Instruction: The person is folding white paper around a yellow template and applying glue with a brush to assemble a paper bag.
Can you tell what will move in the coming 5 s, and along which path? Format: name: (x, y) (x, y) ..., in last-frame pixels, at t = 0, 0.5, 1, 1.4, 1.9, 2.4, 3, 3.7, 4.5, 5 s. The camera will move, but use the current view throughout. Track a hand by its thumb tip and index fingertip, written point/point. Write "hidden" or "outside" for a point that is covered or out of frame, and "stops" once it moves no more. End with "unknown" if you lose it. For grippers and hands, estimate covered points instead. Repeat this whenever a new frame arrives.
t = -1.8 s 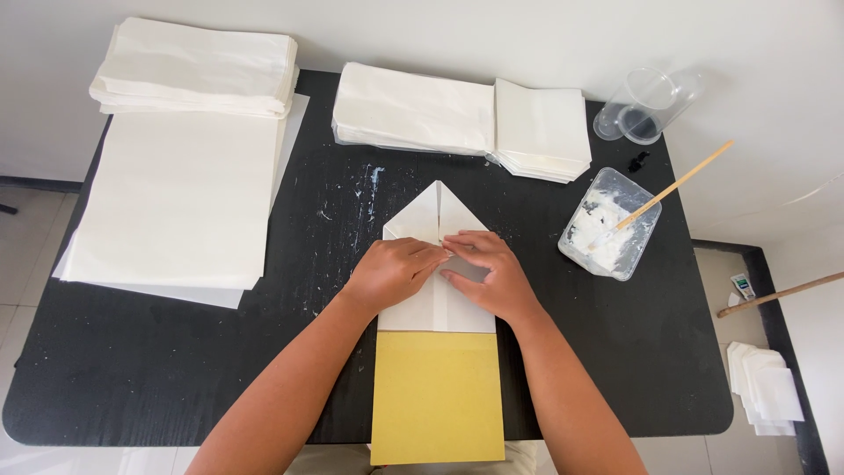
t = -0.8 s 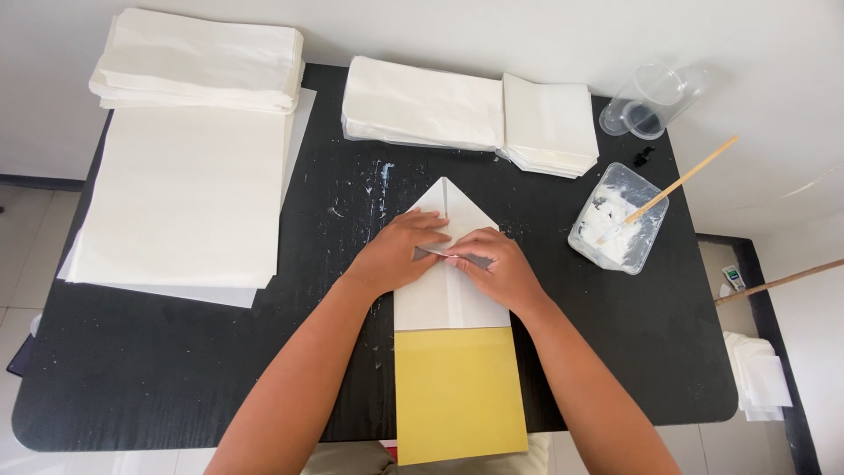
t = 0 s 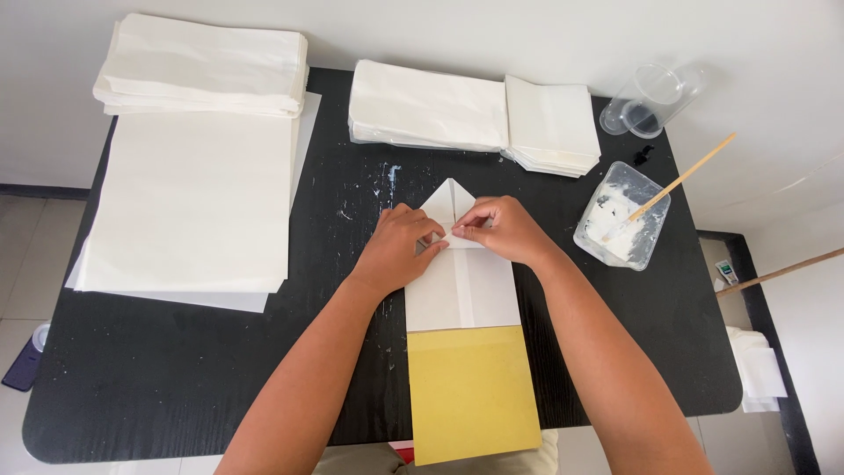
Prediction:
white paper bag on yellow template: (463, 315) (465, 312) (463, 314) (464, 305) (471, 283) (477, 287) (483, 297) (475, 293) (479, 295) (487, 305)
left hand: (439, 248)/(442, 241) (435, 244)/(437, 240) (434, 244)/(439, 238) (448, 232)/(443, 209) (457, 211)/(427, 166) (465, 214)/(443, 177) (474, 224)/(455, 189) (462, 225)/(445, 185) (468, 222)/(455, 185) (473, 236)/(469, 216)
right hand: (458, 234)/(453, 231) (450, 225)/(453, 221) (468, 218)/(497, 215) (465, 226)/(505, 209) (482, 215)/(516, 179) (506, 198)/(514, 191) (495, 204)/(519, 210) (483, 213)/(508, 201) (493, 208)/(509, 203) (495, 216)/(519, 223)

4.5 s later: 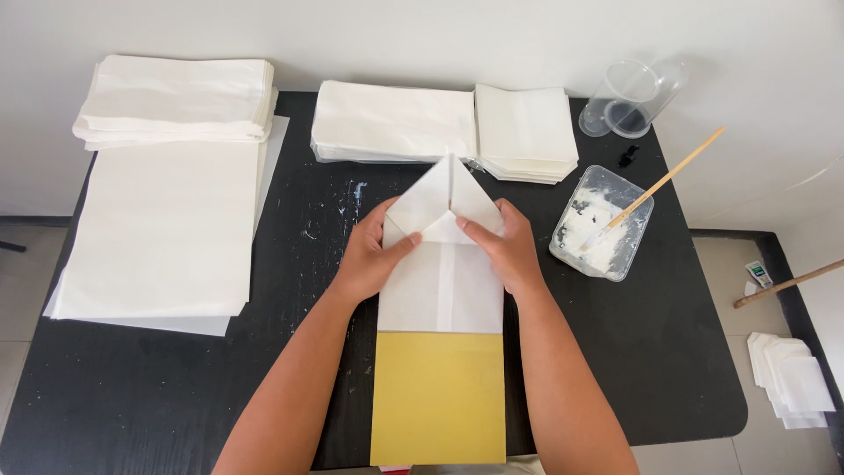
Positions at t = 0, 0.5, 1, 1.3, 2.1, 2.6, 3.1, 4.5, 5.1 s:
white paper bag on yellow template: (440, 311) (449, 322) (451, 342) (454, 342) stops
left hand: (423, 237)/(412, 199) (428, 251)/(427, 230) (424, 239)/(430, 234) (425, 226)/(435, 233) (442, 209)/(442, 204) (455, 225)/(454, 219) (443, 223)/(438, 184) (419, 238)/(432, 212) (442, 234)/(455, 220)
right hand: (452, 221)/(472, 215) (456, 229)/(484, 235) (433, 249)/(460, 248) (435, 248)/(462, 247) (431, 254)/(454, 251) (432, 255)/(451, 251) (436, 251)/(458, 248) stops

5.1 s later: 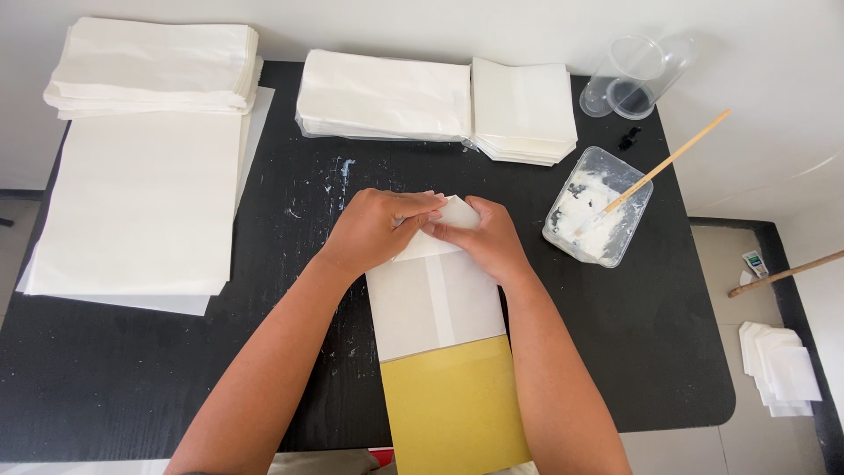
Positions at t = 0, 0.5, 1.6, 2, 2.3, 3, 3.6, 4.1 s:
left hand: (429, 215)/(443, 201) (411, 207)/(427, 191) (424, 215)/(439, 202) (422, 216)/(427, 210) (423, 220)/(410, 190) (419, 237)/(410, 190) (416, 232)/(404, 181) (389, 192)/(402, 201)
right hand: (428, 229)/(450, 228) (425, 227)/(447, 226) (425, 227)/(451, 229) (428, 226)/(455, 228) (431, 223)/(456, 226) (431, 221)/(452, 226) (446, 207)/(451, 226) (428, 216)/(452, 224)

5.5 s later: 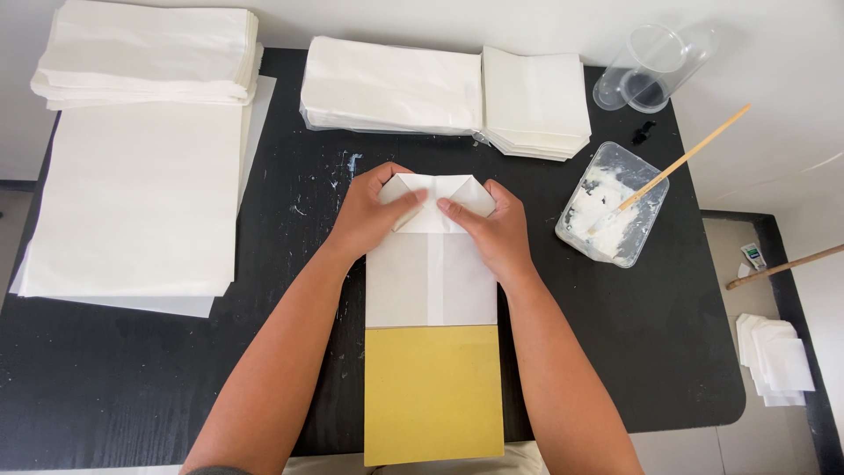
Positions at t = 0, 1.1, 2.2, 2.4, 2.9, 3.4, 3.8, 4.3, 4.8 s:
long wooden glue brush: (667, 170) (667, 170) (780, 171) (764, 161) (774, 176) (751, 173) (778, 166) (748, 162) (744, 167)
left hand: (427, 200)/(420, 184) (423, 242)/(417, 213) (429, 230)/(430, 203) stops
right hand: (441, 202)/(468, 210) (479, 190)/(494, 179) (726, 175)/(730, 162) (709, 177)/(703, 170) (690, 185)/(691, 160) (679, 187)/(672, 172) (701, 183)/(704, 163) (699, 179)/(700, 163) (672, 194)/(674, 173)

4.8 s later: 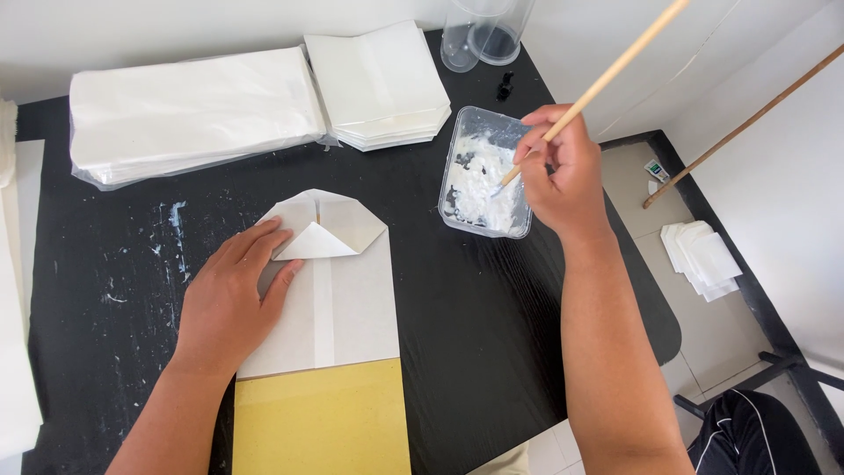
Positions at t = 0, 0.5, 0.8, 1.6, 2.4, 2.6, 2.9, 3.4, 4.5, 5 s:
white paper bag on yellow template: (316, 351) (316, 351) (316, 351) (316, 351) (316, 351) (316, 351) (316, 351) (330, 367) (336, 380) (342, 378)
long wooden glue brush: (589, 95) (609, 92) (604, 91) (567, 93) (616, 94) (610, 98) (604, 98) (631, 113) (460, 197) (439, 211)
left hand: (298, 263)/(288, 236) (297, 263)/(286, 236) (297, 263)/(287, 237) (297, 264)/(287, 236) (296, 263)/(287, 235) (299, 262)/(278, 228) (300, 261)/(280, 229) (307, 281)/(299, 234) (350, 349)/(354, 306) (369, 361)/(352, 317)
right hand: (535, 144)/(528, 121) (552, 139)/(547, 117) (548, 136)/(545, 114) (538, 131)/(525, 110) (555, 131)/(548, 112) (552, 142)/(546, 130) (544, 141)/(544, 123) (583, 122)/(587, 96) (405, 216)/(416, 206) (381, 237)/(389, 229)

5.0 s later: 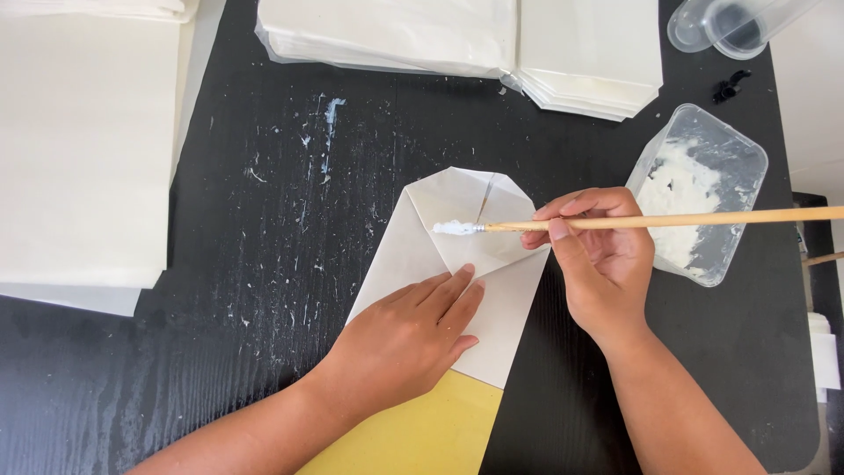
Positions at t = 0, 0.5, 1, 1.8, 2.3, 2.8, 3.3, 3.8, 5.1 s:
long wooden glue brush: (642, 220) (642, 220) (645, 226) (658, 231) (663, 245) (672, 258) (673, 256) (675, 228) (646, 188)
left hand: (472, 341)/(474, 291) (472, 340)/(472, 293) (472, 340)/(471, 295) (475, 347)/(478, 300) (482, 358)/(485, 306) (498, 392)/(492, 308) (498, 407)/(498, 309) stops
right hand: (552, 222)/(565, 217) (541, 224)/(552, 219) (545, 226)/(556, 222) (552, 236)/(561, 232) (555, 239)/(563, 235) (550, 254)/(556, 253) (553, 260)/(554, 259) (563, 240)/(571, 235) (551, 210)/(566, 210)

